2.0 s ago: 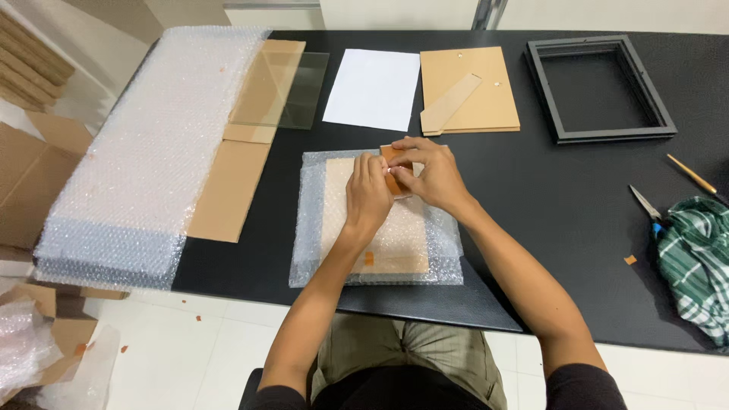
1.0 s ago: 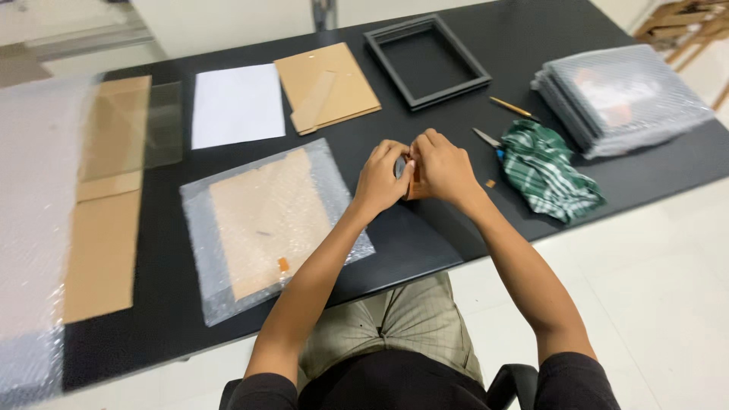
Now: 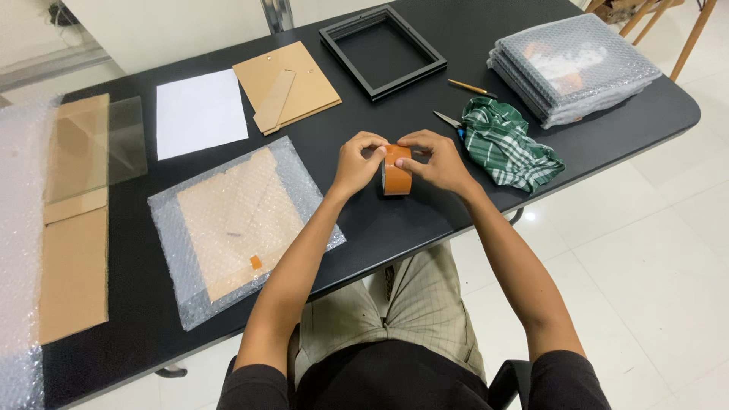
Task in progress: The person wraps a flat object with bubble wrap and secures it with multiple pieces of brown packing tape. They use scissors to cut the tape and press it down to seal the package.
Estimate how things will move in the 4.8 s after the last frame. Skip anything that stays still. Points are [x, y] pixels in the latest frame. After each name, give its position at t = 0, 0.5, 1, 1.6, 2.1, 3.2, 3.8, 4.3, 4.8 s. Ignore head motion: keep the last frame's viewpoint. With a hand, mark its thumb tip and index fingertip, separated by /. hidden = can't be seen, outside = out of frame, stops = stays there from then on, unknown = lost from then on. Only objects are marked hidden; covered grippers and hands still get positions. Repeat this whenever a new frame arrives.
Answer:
left hand: [383, 150]/[387, 148] [382, 156]/[387, 151] [383, 157]/[387, 150] [390, 168]/[390, 151] [391, 164]/[389, 148] [383, 153]/[384, 151] [384, 152]/[386, 151] stops
right hand: [398, 163]/[400, 144] [396, 163]/[393, 147] [394, 149]/[392, 149] [392, 145]/[394, 147] [395, 138]/[397, 143] [396, 159]/[396, 134] [471, 151]/[486, 131] [466, 140]/[465, 131] [460, 139]/[465, 130]

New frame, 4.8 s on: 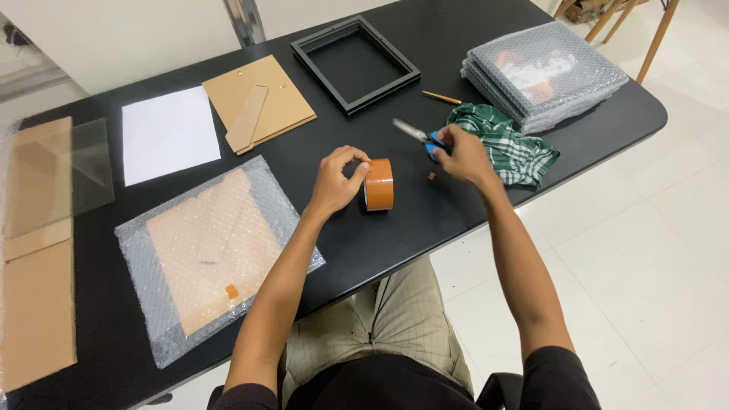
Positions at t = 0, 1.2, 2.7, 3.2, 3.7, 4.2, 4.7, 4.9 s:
roll of brown packing tape: [378, 186] [377, 187] [376, 183] [348, 165] stops
blue-handled scissors: [425, 138] [414, 174] [416, 174] stops
small cut piece of brown tape: hidden hidden [344, 152] [265, 163] [227, 182] [234, 165] [271, 161] [269, 158]
left hand: [366, 168]/[368, 167] [367, 166]/[368, 165] [364, 174]/[346, 154] [279, 175]/[263, 162] [235, 199]/[229, 183] [219, 221]/[205, 202] [191, 239]/[178, 230] [163, 243]/[161, 238]
right hand: [440, 151]/[444, 141] [433, 186]/[426, 167] [416, 174]/[418, 175] [337, 187]/[334, 172] [237, 187]/[235, 178] [242, 163]/[242, 163] [271, 183]/[277, 162] [272, 183]/[279, 159]

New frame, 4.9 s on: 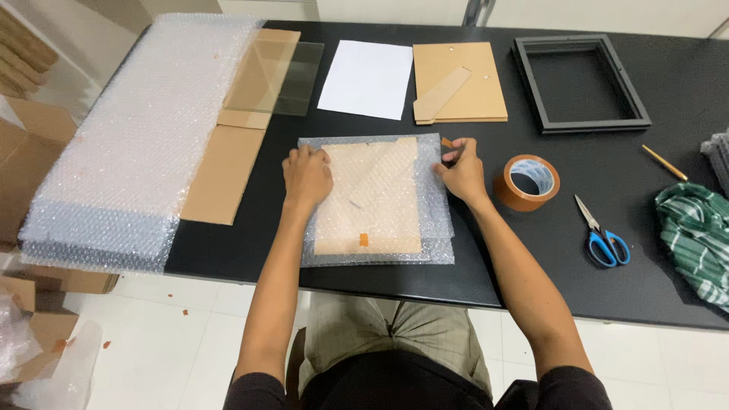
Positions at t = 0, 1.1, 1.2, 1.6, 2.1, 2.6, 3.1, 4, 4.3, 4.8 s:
small cut piece of brown tape: [447, 142] [356, 211] [354, 225] [384, 213] [425, 185] [373, 190] [359, 221] [377, 202] stops
left hand: [328, 172]/[328, 167] [338, 159]/[344, 151] [339, 162]/[344, 151] [309, 179]/[306, 158] [334, 207]/[323, 180] [362, 242]/[357, 239] [361, 267]/[355, 261] [367, 260]/[360, 247] [365, 252]/[357, 249] [363, 250]/[363, 240]
right hand: [436, 166]/[453, 148] [370, 270]/[369, 221] [373, 274]/[365, 231] [406, 256]/[399, 220] [424, 199]/[429, 169] [385, 249]/[378, 198] [378, 273]/[367, 229] [375, 254]/[379, 211] [376, 254]/[382, 204] [380, 248]/[378, 199]

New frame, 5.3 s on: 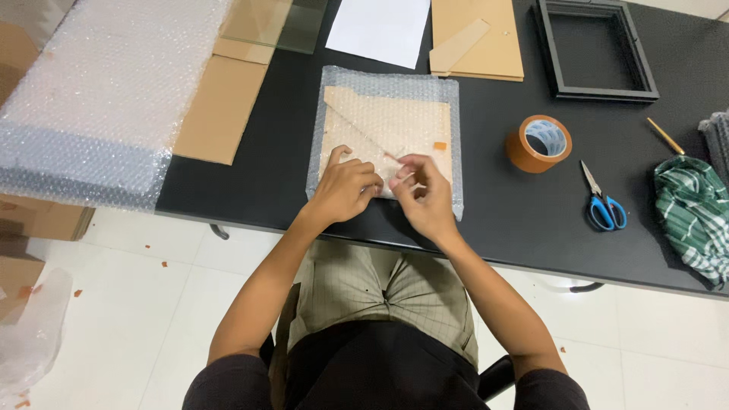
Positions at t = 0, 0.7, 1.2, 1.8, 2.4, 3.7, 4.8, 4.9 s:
small cut piece of brown tape: [391, 157] [418, 162] [383, 206] [393, 183] [378, 184] [383, 181] [387, 187] [387, 187]
left hand: [377, 186]/[376, 187] [376, 187]/[376, 179] [378, 187]/[375, 186] [377, 189]/[373, 185] [374, 186]/[373, 184] [378, 184]/[375, 181] [384, 194]/[387, 182] [401, 194]/[406, 179]
right hand: [390, 181]/[399, 161] [425, 158]/[428, 155] [390, 202]/[386, 182] [401, 178]/[396, 176] [388, 184]/[370, 142] [388, 182]/[386, 139] [418, 199]/[412, 179] [462, 188]/[461, 179]

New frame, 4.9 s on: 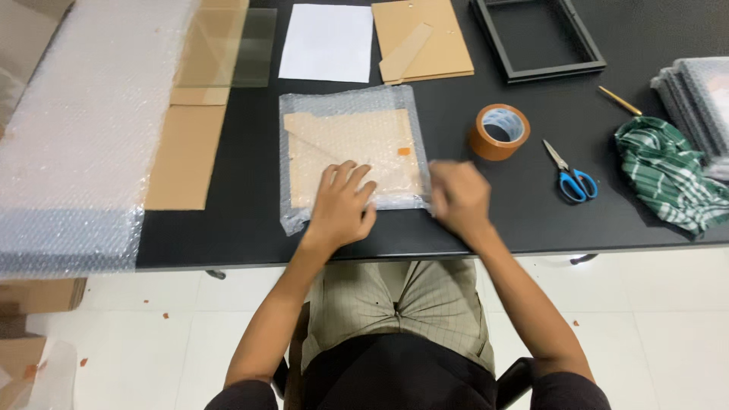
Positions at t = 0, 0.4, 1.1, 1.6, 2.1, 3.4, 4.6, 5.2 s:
left hand: [368, 207]/[371, 191] [471, 174]/[471, 153] [488, 160]/[488, 146] [484, 168]/[487, 117] [499, 151]/[500, 144] [490, 159]/[488, 124] [490, 159]/[486, 123] [488, 157]/[492, 124]
right hand: [424, 190]/[420, 182] [493, 153]/[499, 141] [506, 154]/[538, 125] [502, 153]/[524, 129] [501, 155]/[524, 132] [501, 154]/[513, 141] [515, 150]/[511, 143] [514, 141]/[517, 145]

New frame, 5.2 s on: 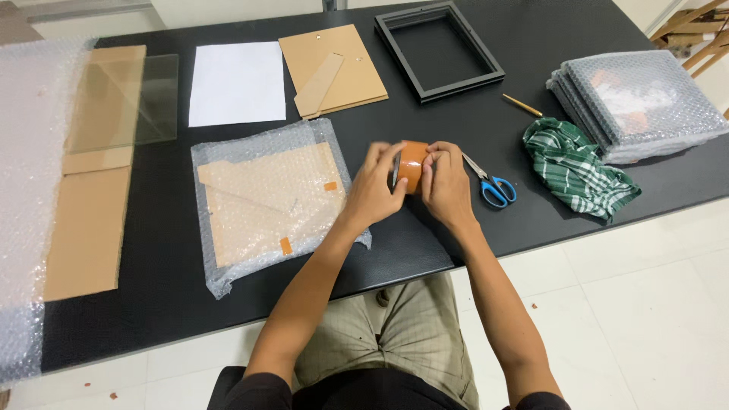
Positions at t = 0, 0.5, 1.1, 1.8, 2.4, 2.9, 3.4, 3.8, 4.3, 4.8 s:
roll of brown packing tape: [412, 166] [415, 173] [421, 176] [425, 175] [424, 177] [427, 179] stops
blue-handled scissors: [487, 182] [487, 182] [487, 182] [487, 182] [487, 182] [487, 181] [486, 171] [474, 178] [463, 172] [463, 173]
left hand: [405, 181]/[403, 149] [419, 163]/[417, 156] [420, 166]/[422, 142] [425, 161]/[424, 158] [421, 171]/[425, 159] [424, 177]/[428, 159] [423, 159]/[427, 161] [417, 181]/[428, 166] [420, 186]/[428, 167] [419, 187]/[428, 167]
right hand: [423, 165]/[426, 168] [424, 162]/[428, 164] [432, 163]/[431, 163] [434, 161]/[432, 164] [483, 175]/[498, 151] [496, 195]/[502, 187] [499, 194]/[500, 177] [495, 194]/[490, 176] [482, 188]/[479, 169] [483, 186]/[479, 171]

